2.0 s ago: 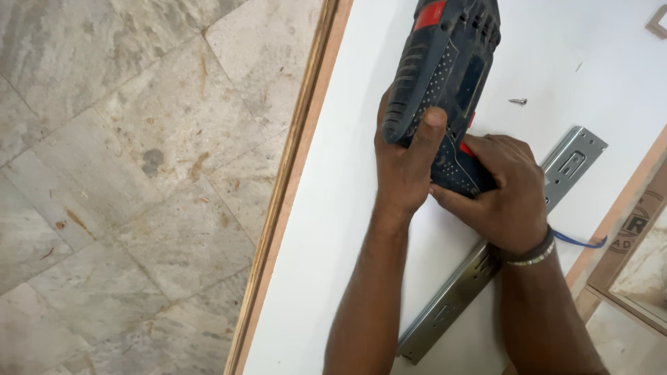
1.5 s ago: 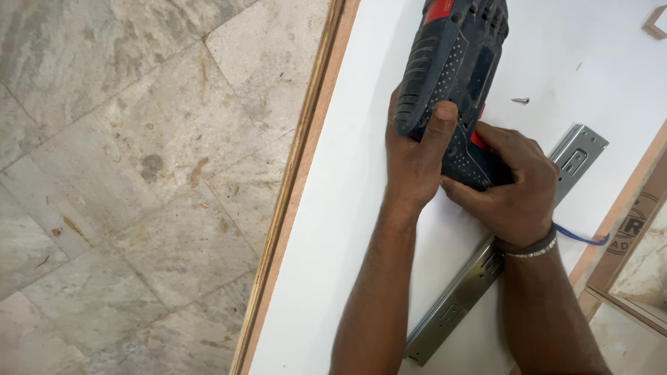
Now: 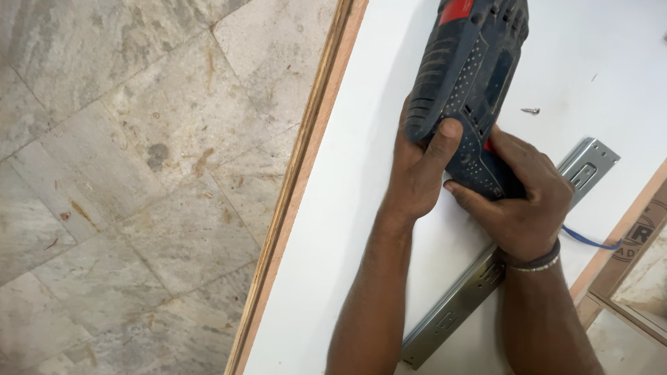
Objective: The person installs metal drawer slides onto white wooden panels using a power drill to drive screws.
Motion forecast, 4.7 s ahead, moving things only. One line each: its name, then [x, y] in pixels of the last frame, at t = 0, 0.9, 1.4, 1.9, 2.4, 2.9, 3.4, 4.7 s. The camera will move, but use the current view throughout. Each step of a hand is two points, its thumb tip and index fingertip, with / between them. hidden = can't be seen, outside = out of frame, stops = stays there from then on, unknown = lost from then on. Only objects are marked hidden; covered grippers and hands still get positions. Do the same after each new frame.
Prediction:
dark blue power drill: [469, 83] [467, 82] [471, 79] [499, 83] [651, 221] outside outside outside
left hand: [451, 124]/[443, 87] [448, 123]/[431, 90] [451, 122]/[435, 91] [458, 146]/[452, 101] [451, 159]/[484, 133] outside/[548, 322] outside [448, 357]/outside
right hand: [448, 188]/[494, 129] [443, 186]/[486, 137] [448, 181]/[494, 137] [569, 150]/[538, 68] outside/[621, 163] outside/[549, 322] outside [523, 204]/[494, 177]

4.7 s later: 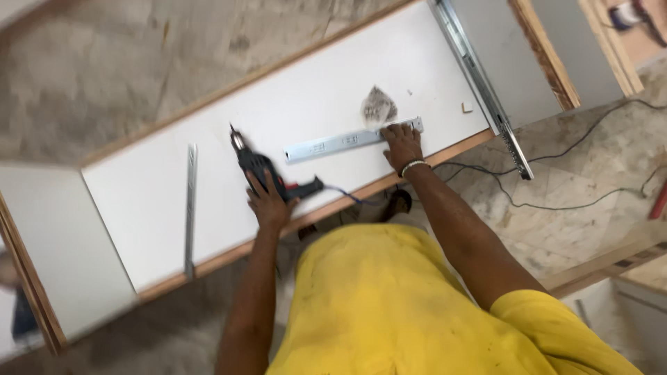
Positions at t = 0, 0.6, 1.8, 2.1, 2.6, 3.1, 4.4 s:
narrow metal inner slide rail: [191, 211] [197, 206] [270, 181] [426, 177] [502, 217] [506, 231] [533, 230]
left hand: [299, 200]/[265, 169] [224, 214]/[200, 220] [277, 190]/[285, 189] [449, 200]/[444, 196] [507, 173]/[499, 169] [503, 192]/[497, 192] [530, 194]/[521, 188]
right hand: [388, 156]/[386, 132] [408, 175]/[407, 145] [370, 219]/[368, 205] [459, 234]/[452, 217] [528, 279]/[528, 265] [539, 281]/[534, 278] [560, 279]/[560, 269]

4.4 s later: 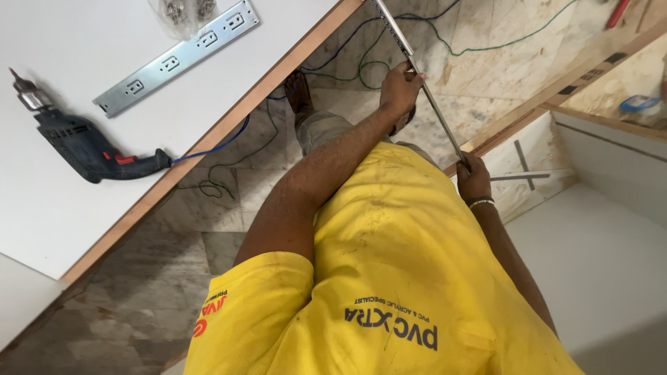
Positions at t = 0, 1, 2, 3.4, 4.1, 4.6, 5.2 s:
narrow metal inner slide rail: [437, 111] [439, 79] [422, 50] [408, 26] [407, 41] [413, 46] [425, 71]
left hand: [424, 75]/[416, 66] [420, 18]/[412, 13] [406, 28]/[388, 6] outside [377, 16]/outside [381, 39]/outside [405, 80]/[397, 34]
right hand: [460, 163]/[461, 151] [458, 123]/[453, 123] [443, 89]/[443, 91] [452, 80]/[448, 77] [441, 99]/[434, 99] [450, 94]/[444, 96] [465, 128]/[456, 130]

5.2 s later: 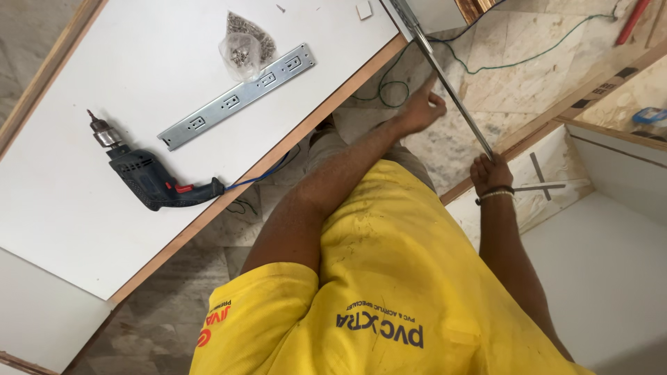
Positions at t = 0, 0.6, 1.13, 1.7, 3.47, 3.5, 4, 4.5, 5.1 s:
narrow metal inner slide rail: [455, 98] [439, 67] [444, 68] [444, 66] outside stops
left hand: [444, 111]/[435, 68] [417, 54]/[401, 9] [360, 55]/[352, 33] [359, 58]/[353, 42] [419, 48]/[389, 6] [420, 45]/[390, 4] outside [422, 34]/outside [423, 26]/outside
right hand: [497, 151]/[487, 153] [470, 110]/[463, 108] [477, 115]/[470, 113] [474, 111]/[469, 109] outside outside outside outside outside

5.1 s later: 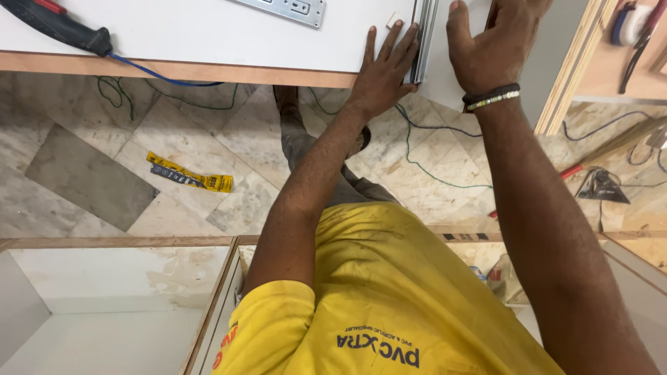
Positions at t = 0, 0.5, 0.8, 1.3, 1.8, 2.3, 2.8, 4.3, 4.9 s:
left hand: [416, 92]/[414, 38] [410, 102]/[415, 61] [414, 46]/[420, 30] [412, 94]/[418, 41] [410, 80]/[415, 21] outside [441, 90]/[413, 58] [446, 32]/outside [443, 35]/[425, 12]
right hand: [466, 17]/[490, 16] [467, 19]/[487, 25] [464, 17]/[484, 19] [459, 14]/[485, 6] [465, 15]/[487, 13] [459, 17]/[474, 1] [455, 10]/outside [454, 18]/outside [450, 28]/[465, 17]

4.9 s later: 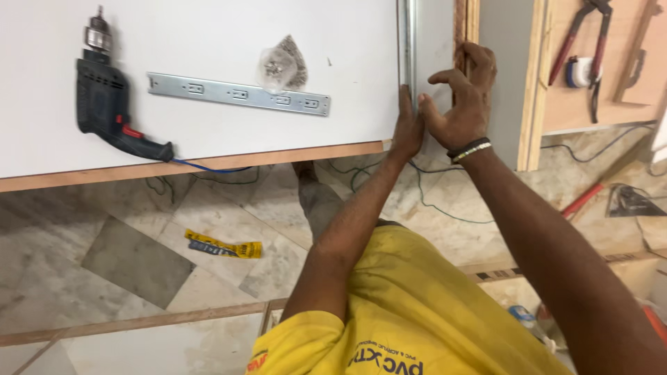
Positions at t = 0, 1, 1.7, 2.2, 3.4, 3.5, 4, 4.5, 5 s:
left hand: [423, 101]/[406, 84] [280, 141]/[286, 148] [230, 195]/[237, 193] [239, 242]/[237, 231] outside/[13, 213] outside/[14, 215] [9, 194]/[22, 189] outside outside
right hand: [425, 99]/[435, 89] [406, 181]/[417, 162] [432, 340]/[452, 336] outside [172, 114]/[181, 97] [197, 108]/[209, 85] [216, 91]/[221, 70] [228, 124]/[252, 125] [295, 157]/[305, 158]

